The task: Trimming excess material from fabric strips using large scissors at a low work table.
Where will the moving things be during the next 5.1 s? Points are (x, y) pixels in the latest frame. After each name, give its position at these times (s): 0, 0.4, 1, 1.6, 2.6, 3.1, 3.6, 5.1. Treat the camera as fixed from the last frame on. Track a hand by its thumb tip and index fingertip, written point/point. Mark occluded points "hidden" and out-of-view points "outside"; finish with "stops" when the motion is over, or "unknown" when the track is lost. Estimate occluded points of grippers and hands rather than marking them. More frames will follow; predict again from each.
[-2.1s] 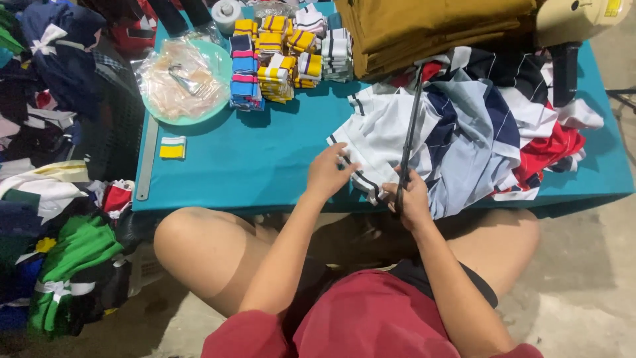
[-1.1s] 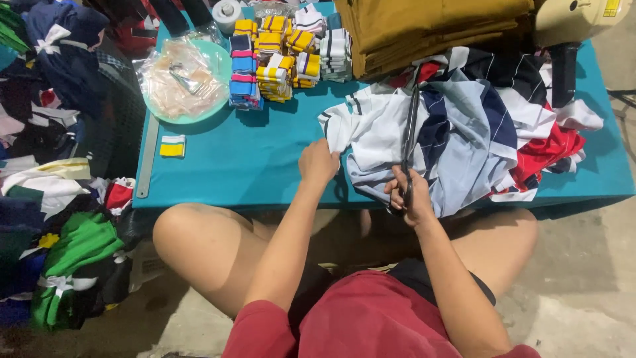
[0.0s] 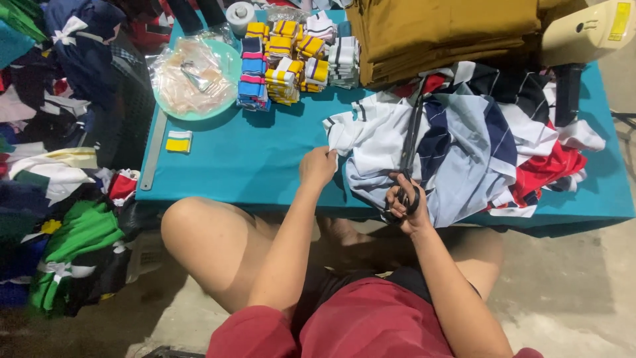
large black scissors: (409, 157) (408, 159) (384, 175) (381, 174) (379, 184) (362, 186) (359, 102) (341, 199)
white fabric strip with black stripe: (343, 131) (342, 136) (340, 146) (344, 142) (339, 146) (326, 143) (336, 157) (305, 117)
left hand: (330, 150)/(330, 156) (333, 146)/(339, 154) (342, 176)/(327, 166) (346, 169)/(358, 152) (344, 175)/(343, 151) (315, 151)/(320, 131) (336, 191)/(350, 169) (311, 141)/(307, 121)
right hand: (400, 174)/(390, 173) (400, 174)/(393, 175) (371, 207)/(373, 193) (363, 199)/(374, 189) (361, 200)/(372, 194) (357, 216)/(360, 196) (346, 126)/(353, 125) (354, 226)/(342, 210)

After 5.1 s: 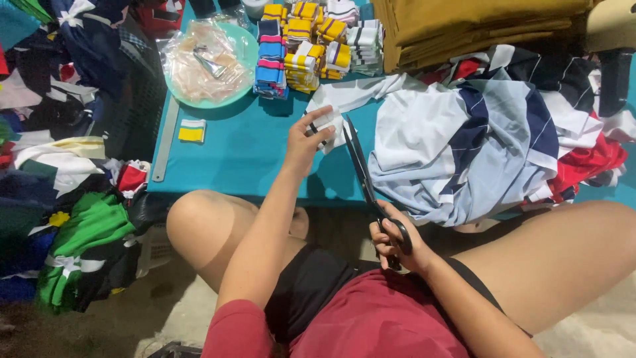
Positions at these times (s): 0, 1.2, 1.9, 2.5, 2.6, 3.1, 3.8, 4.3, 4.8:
left hand: (336, 128)/(332, 107) (322, 126)/(320, 106) (306, 134)/(320, 126) (327, 123)/(321, 96) (330, 122)/(323, 95) (337, 135)/(332, 103) (341, 134)/(340, 102) (348, 141)/(342, 102) (354, 148)/(348, 106)
right hand: (383, 220)/(367, 203) (381, 228)/(364, 207) (385, 221)/(369, 201) (374, 231)/(358, 206) (372, 233)/(356, 209) (373, 231)/(359, 206) (371, 229)/(362, 204) stops

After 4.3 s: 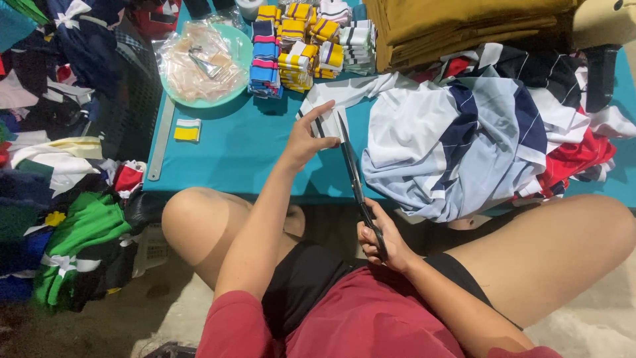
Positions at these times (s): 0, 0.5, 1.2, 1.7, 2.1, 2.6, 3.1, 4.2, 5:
left hand: (341, 139)/(335, 101) (347, 145)/(340, 104) (343, 136)/(339, 107) (349, 147)/(343, 105) (352, 148)/(343, 104) (345, 138)/(343, 106) (353, 149)/(344, 105) stops

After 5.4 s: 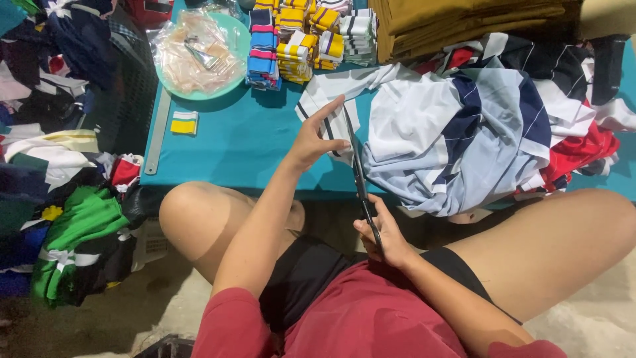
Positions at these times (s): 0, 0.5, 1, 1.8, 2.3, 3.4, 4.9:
left hand: (353, 145)/(344, 97) (349, 135)/(344, 97) (356, 146)/(346, 98) (348, 139)/(344, 99) (352, 145)/(345, 100) (347, 133)/(343, 96) (343, 128)/(342, 96)

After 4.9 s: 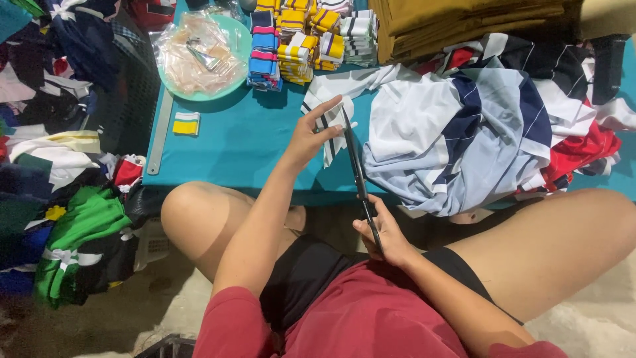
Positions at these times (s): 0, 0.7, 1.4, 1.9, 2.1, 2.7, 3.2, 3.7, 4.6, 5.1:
white fabric strip with black stripe: (328, 93) (332, 95) (332, 94) (333, 95) (333, 95) (333, 94) (341, 99) (342, 103) stops
left hand: (344, 128)/(342, 96) (357, 147)/(346, 97) (359, 149)/(348, 97) (359, 150)/(347, 98) (358, 150)/(346, 98) (346, 125)/(342, 96) (356, 140)/(344, 94) stops

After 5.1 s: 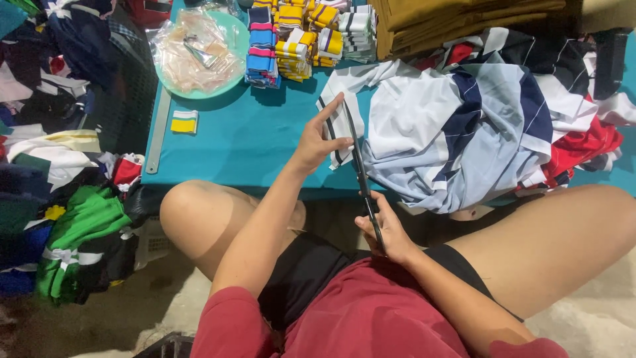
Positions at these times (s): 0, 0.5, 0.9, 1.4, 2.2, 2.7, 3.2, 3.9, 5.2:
large black scissors: (362, 178) (361, 179) (362, 177) (360, 178) (381, 174) (425, 156) (409, 154) (361, 179) (359, 173)
white fabric strip with black stripe: (343, 103) (342, 102) (344, 101) (338, 94) (330, 101) (321, 102) (315, 107) (317, 90) (338, 100)
left hand: (357, 141)/(344, 94) (346, 130)/(342, 96) (357, 142)/(344, 91) (348, 129)/(343, 94) (318, 107)/(335, 90) (310, 120)/(330, 105) (314, 134)/(333, 127) (318, 107)/(310, 68) (348, 133)/(332, 83)
right hand: (355, 220)/(358, 194) (356, 220)/(359, 196) (359, 218)/(359, 195) (355, 219)/(358, 195) (376, 208)/(385, 186) (396, 206)/(427, 173) (383, 204)/(420, 169) (388, 219)/(361, 191) (368, 224)/(359, 187)

